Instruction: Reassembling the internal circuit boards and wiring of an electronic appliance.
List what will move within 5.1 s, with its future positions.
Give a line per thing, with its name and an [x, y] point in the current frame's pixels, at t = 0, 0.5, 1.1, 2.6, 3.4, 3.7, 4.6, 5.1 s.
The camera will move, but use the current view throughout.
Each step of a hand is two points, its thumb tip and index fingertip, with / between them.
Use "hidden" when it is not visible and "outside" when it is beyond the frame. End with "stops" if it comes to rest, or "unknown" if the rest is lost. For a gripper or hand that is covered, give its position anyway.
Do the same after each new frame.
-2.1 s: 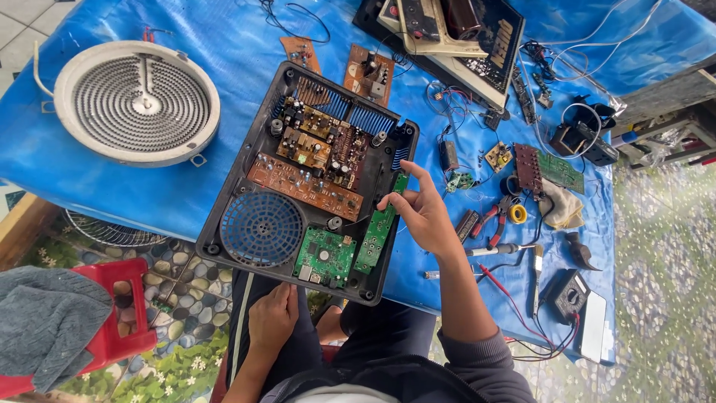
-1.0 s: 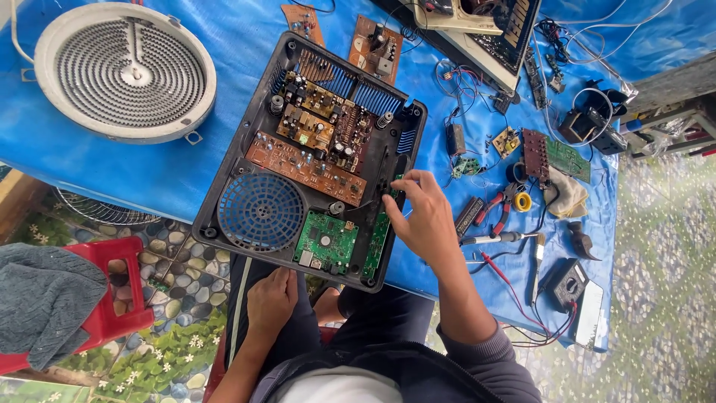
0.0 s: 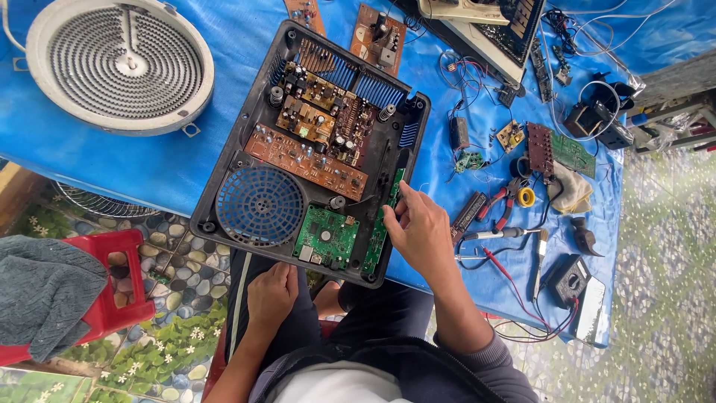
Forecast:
long narrow green circuit board: [383, 224] [381, 223] [380, 222] [389, 216] [410, 161] [431, 158] [531, 163] [535, 167]
left hand: [292, 266]/[288, 279] [292, 265]/[290, 263] [293, 265]/[291, 259] [293, 265]/[291, 260] [291, 266]/[288, 275] [292, 267]/[288, 274] [289, 264]/[285, 274] [279, 263]/[280, 275]
right hand: [387, 209]/[399, 180] [383, 223]/[383, 208] [383, 240]/[380, 233] [390, 224]/[387, 199] [418, 171]/[421, 156] [444, 167]/[446, 153] [545, 172]/[548, 166] [533, 179]/[545, 170]

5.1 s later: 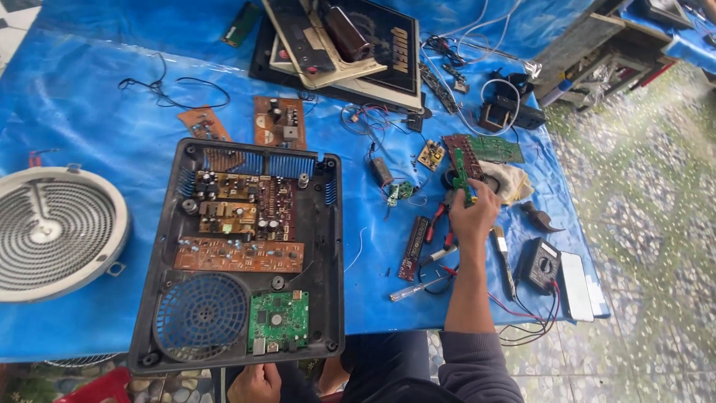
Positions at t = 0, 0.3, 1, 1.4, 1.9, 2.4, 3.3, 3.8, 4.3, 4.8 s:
small square green circuit board: [404, 191] [404, 191] [431, 195] [425, 191] [359, 203] [303, 206] [303, 226] [304, 228] [335, 190] [376, 185]
left hand: [262, 357]/[267, 368] [261, 360]/[263, 387] [261, 361]/[262, 385] [260, 359]/[262, 383] [270, 358]/[270, 361] [271, 359]/[270, 368] stops
right hand: [461, 192]/[468, 181] [412, 202]/[419, 182] [430, 195]/[425, 186] [439, 192]/[435, 183] [363, 222]/[359, 215] [315, 208]/[311, 218] [306, 242]/[303, 220] [305, 241]/[302, 219] [340, 203]/[339, 181] [376, 196]/[376, 175]

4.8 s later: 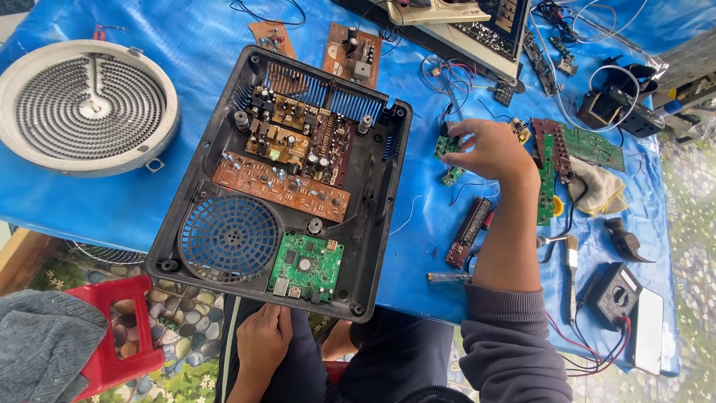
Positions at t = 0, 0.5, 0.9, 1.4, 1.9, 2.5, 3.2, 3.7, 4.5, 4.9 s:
left hand: [284, 307]/[280, 320] [285, 307]/[280, 319] [284, 306]/[281, 316] [286, 306]/[281, 317] [285, 306]/[280, 320] [286, 304]/[282, 316] [287, 305]/[285, 308] [286, 305]/[284, 309] [292, 341]/[298, 341] [282, 383]/[287, 375]
right hand: [442, 160]/[448, 136] [337, 171]/[325, 137] [352, 166]/[343, 159] [343, 164]/[343, 140] [333, 159]/[343, 137] [330, 154]/[339, 136] [331, 155]/[336, 139] [347, 141]/[350, 111] [291, 368]/[269, 339] [283, 399]/[285, 380]

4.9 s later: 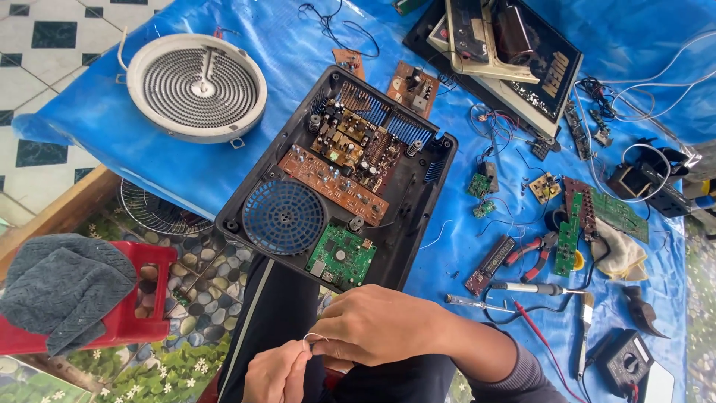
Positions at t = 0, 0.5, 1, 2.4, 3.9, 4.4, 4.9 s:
short thin white wire: [309, 336] [314, 335] [391, 228] [352, 290] [339, 208] [378, 213] [382, 131]
left hand: [302, 354]/[307, 349] [297, 345]/[305, 341] [273, 330]/[287, 335] [334, 315]/[324, 347] [327, 224]/[329, 263] [320, 252]/[311, 289] [210, 146]/[201, 144]
right hand: [316, 353]/[315, 341] [325, 325]/[329, 325] [417, 223]/[413, 218] [367, 282]/[365, 278] [340, 225]/[328, 225] [388, 185]/[387, 193] [391, 142]/[388, 140]

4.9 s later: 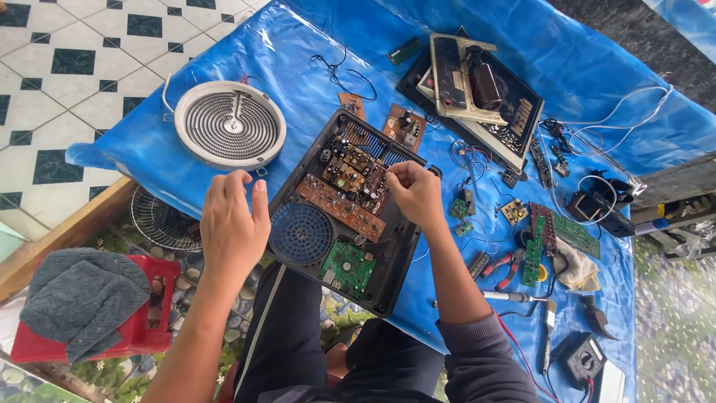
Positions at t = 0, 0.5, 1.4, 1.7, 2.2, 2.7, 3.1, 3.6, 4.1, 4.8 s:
short thin white wire: [383, 168] [347, 169] [339, 174] [340, 175] [338, 175] [339, 176] [367, 165] [372, 166] [369, 157] [381, 166]
left hand: [257, 182]/[247, 179] [275, 203]/[273, 203] stops
right hand: [390, 176]/[388, 175] [353, 175]/[348, 171] [344, 177]/[344, 176] [346, 178]/[346, 176] [345, 178]/[342, 174] [345, 179]/[342, 174] [373, 168]/[373, 166] [378, 170]/[376, 168] [376, 163]/[374, 161] [388, 173]/[388, 171]

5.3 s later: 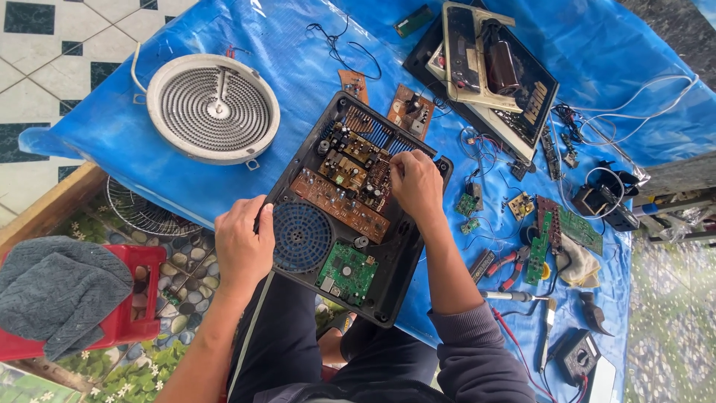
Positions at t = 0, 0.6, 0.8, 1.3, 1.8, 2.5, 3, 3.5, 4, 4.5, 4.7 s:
short thin white wire: [387, 162] [383, 152] [380, 152] [377, 143] [370, 134] [394, 138] [399, 165] [392, 198] [380, 213] [369, 226] [369, 226]
right hand: [394, 169]/[393, 167] [389, 159]/[388, 156] [387, 158]/[387, 156] [385, 149]/[384, 148] [376, 139]/[375, 137] [403, 144]/[401, 141] [407, 172]/[405, 169] [402, 203]/[399, 201] [389, 218]/[385, 214] [379, 229]/[376, 225] [378, 230]/[377, 226]

